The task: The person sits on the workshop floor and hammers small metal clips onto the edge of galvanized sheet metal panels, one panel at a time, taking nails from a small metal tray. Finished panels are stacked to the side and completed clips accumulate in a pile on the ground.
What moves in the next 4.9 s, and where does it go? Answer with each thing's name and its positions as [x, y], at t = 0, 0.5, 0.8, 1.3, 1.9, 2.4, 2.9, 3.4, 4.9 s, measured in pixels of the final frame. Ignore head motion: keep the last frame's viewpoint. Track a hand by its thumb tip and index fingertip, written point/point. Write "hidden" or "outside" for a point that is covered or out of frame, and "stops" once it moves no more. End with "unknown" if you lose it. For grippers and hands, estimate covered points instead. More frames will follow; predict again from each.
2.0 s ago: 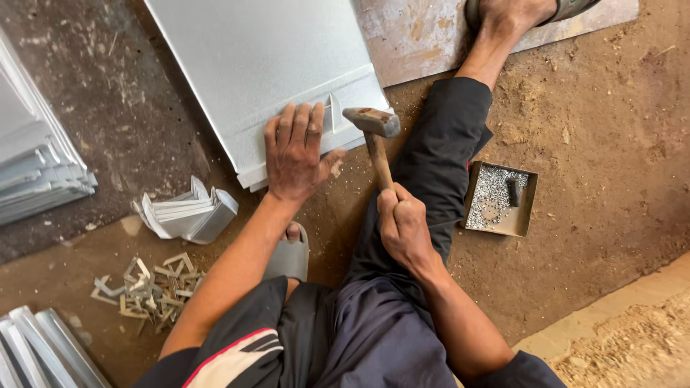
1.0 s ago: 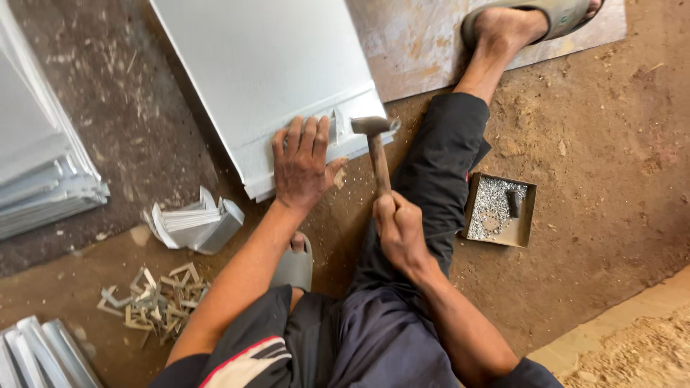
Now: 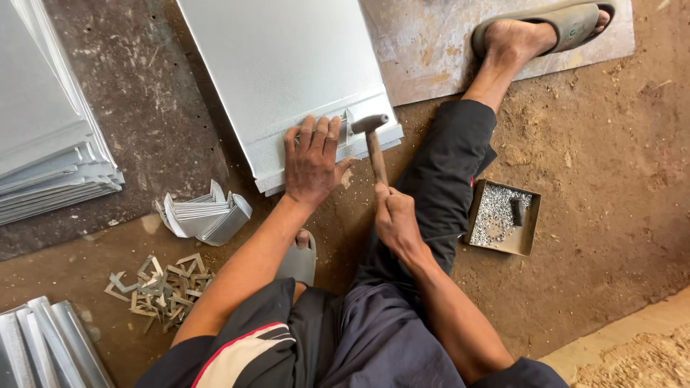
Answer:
wooden-handled hammer: [376, 155] [400, 166] [389, 169] [380, 162] [397, 166] [387, 162] [368, 213] stops
galvanized sheet metal panel: [289, 73] [290, 78] [291, 85] [289, 81] [289, 80] [289, 79] [291, 91] [297, 101] [282, 80]
left hand: [356, 163]/[335, 119] [357, 162]/[336, 116] [355, 164]/[334, 119] [356, 167]/[337, 120] [345, 169]/[325, 116] [336, 169]/[325, 123] [336, 174]/[323, 129] [331, 176]/[321, 131] [327, 173]/[334, 129]
right hand: [379, 192]/[380, 212] [390, 190]/[383, 214] [387, 194]/[380, 222] [384, 188]/[382, 218] [401, 176]/[392, 209] [392, 175]/[389, 202] [409, 208]/[414, 197] [486, 218]/[486, 218] [359, 234]/[373, 241]

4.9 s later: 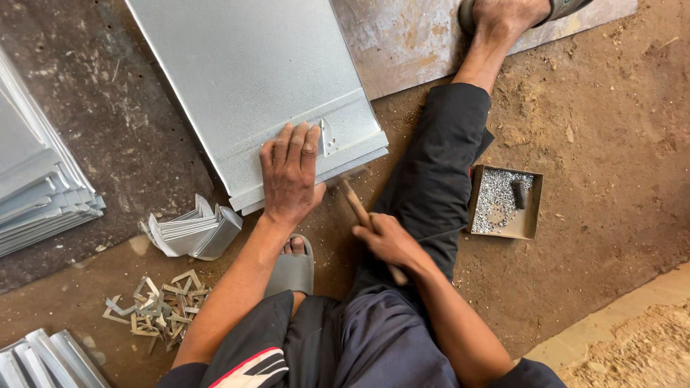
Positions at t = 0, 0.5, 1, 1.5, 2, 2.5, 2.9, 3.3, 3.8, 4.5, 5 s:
wooden-handled hammer: [360, 213] [374, 167] [355, 153] [384, 168] [385, 159] [388, 176] [357, 151] [391, 181] [360, 217] stops
galvanized sheet metal panel: [254, 81] [255, 80] [259, 83] [260, 88] [257, 82] [258, 83] [257, 70] [260, 81] [262, 77] [275, 76] [296, 65]
left hand: [314, 174]/[316, 129] [318, 173]/[315, 128] [307, 168]/[312, 126] [309, 167]/[313, 128] [311, 169]/[315, 127] [312, 168]/[314, 127] [311, 164]/[315, 124] [313, 170]/[315, 127] [327, 167]/[325, 120] [320, 184]/[301, 145] [314, 178]/[308, 155]
right hand: [356, 232]/[370, 237] [385, 199]/[386, 220] [367, 188]/[375, 208] [397, 195]/[376, 230] [378, 194]/[372, 210] [374, 204]/[370, 213] [366, 193]/[367, 205] [391, 204]/[391, 234] [426, 196]/[436, 178] [502, 204]/[502, 199] [369, 186]/[368, 181]

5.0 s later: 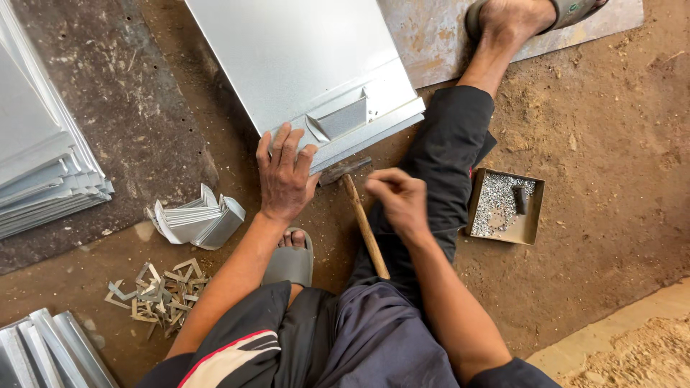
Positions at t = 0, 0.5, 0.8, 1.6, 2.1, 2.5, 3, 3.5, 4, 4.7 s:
wooden-handled hammer: [359, 211] [359, 211] [359, 211] [355, 208] [358, 173] [346, 166] [363, 166] [352, 160] [364, 160] [364, 161]
galvanized sheet metal panel: [304, 63] [322, 72] [316, 76] [310, 76] [317, 73] [319, 71] [321, 79] [315, 66] [316, 72] [318, 73]
left hand: [317, 173]/[312, 150] [313, 166]/[299, 139] [321, 169]/[310, 146] [330, 128]/[320, 115] [338, 115]/[338, 110] [340, 117]/[340, 110] [344, 116]/[341, 112] [337, 116]/[338, 110] stops
right hand: [370, 183]/[369, 178] [334, 152]/[335, 146] [348, 164]/[355, 142] [349, 216]/[364, 208] [376, 205]/[379, 227] [369, 200]/[376, 219] [378, 197]/[378, 219] [372, 195]/[379, 215] [385, 198]/[376, 223] [376, 193]/[375, 208]

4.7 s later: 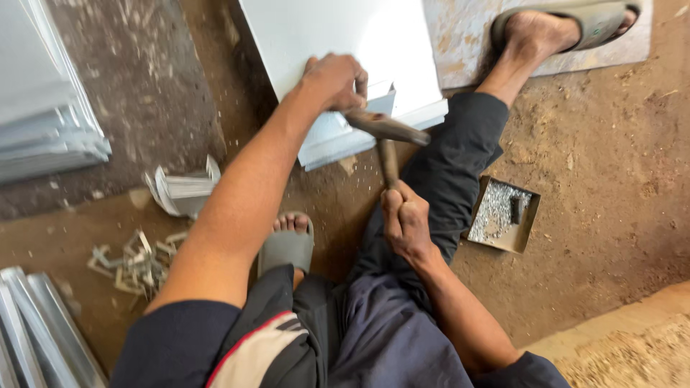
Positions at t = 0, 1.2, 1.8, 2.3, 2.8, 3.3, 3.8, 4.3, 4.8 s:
wooden-handled hammer: [387, 154] [374, 158] [384, 182] [367, 160] [369, 164] [376, 208] [394, 209] stops
galvanized sheet metal panel: [343, 59] [348, 63] [348, 59] [348, 65] [350, 68] [344, 75] [348, 82] [342, 60] [339, 47]
left hand: [356, 107]/[359, 100] [357, 112]/[357, 104] [359, 109]/[355, 96] [361, 108]/[357, 96] [361, 108]/[358, 95] [359, 108]/[356, 95] [360, 105]/[354, 99] [341, 167]/[330, 136] [336, 158]/[339, 135]
right hand: [391, 187]/[386, 202] [381, 192]/[381, 205] [392, 191]/[381, 219] [380, 185]/[384, 204] [377, 181]/[385, 204] [348, 220]/[360, 237] [484, 221]/[491, 213] [510, 213]/[508, 215] [354, 176]/[354, 175]

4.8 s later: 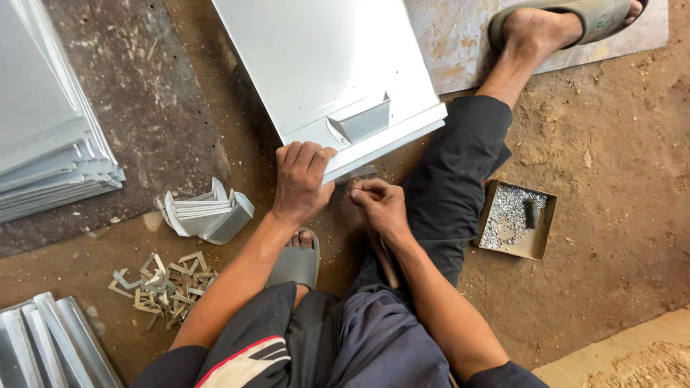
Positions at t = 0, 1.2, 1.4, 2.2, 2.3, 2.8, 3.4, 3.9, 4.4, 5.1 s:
wooden-handled hammer: [377, 246] [389, 184] [363, 172] [359, 194] [358, 164] [390, 216] [381, 178] [372, 192] [387, 226] [362, 204]
galvanized sheet metal panel: [329, 65] [329, 67] [334, 79] [344, 85] [339, 75] [346, 87] [344, 79] [344, 78] [335, 62] [36, 77]
left hand: [334, 172]/[334, 150] [337, 181]/[341, 161] [341, 185]/[342, 161] [340, 180]/[340, 158] [333, 180]/[338, 159] [337, 180]/[340, 159] [335, 181]/[341, 160] [335, 177]/[340, 159] [369, 157]/[365, 126] [7, 188]/outside
right hand: [355, 188]/[355, 187] [399, 212]/[400, 228] [380, 203]/[389, 221] [404, 203]/[392, 242] [399, 207]/[389, 225] [405, 213]/[396, 223] [389, 206]/[384, 217] [382, 212]/[380, 212] [377, 243]/[394, 262] [364, 212]/[367, 223]

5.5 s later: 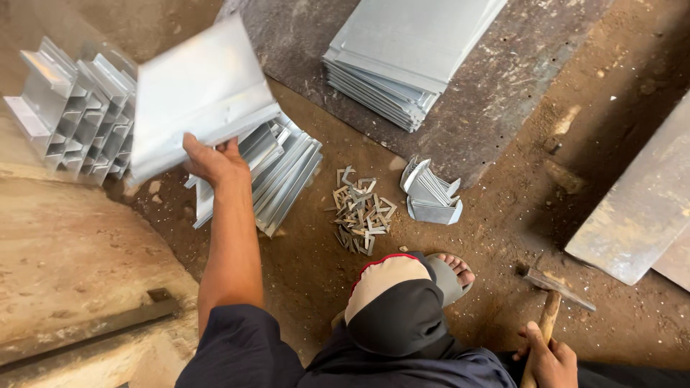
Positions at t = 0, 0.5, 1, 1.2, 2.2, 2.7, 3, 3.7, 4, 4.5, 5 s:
wooden-handled hammer: [549, 317] [547, 313] [543, 330] [544, 331] [546, 346] stops
galvanized sheet metal panel: [201, 97] [227, 132] [227, 132] [227, 132] [227, 132] [227, 132] [227, 132] hidden hidden hidden hidden
galvanized sheet metal panel: [415, 30] [415, 30] [415, 30] [415, 30] [600, 21] outside outside stops
small folded sheet metal clip: hidden hidden hidden hidden hidden hidden [462, 199] [524, 217] [561, 228] [622, 251] [631, 245]
left hand: [186, 134]/[188, 134] [225, 166]/[226, 173] [402, 102]/[415, 88] [409, 91]/[416, 73] [499, 89]/[509, 61] [528, 232]/[524, 231] [472, 201]/[469, 189] [432, 230]/[434, 222] [543, 227]/[542, 222] [606, 237]/[609, 235] [600, 317]/[615, 307]
right hand: [530, 324]/[522, 333] [533, 324]/[523, 334] [526, 329]/[517, 344] [527, 334]/[518, 348] [581, 330]/[601, 324] [671, 333]/[640, 326] [620, 330]/[615, 330] outside outside outside outside

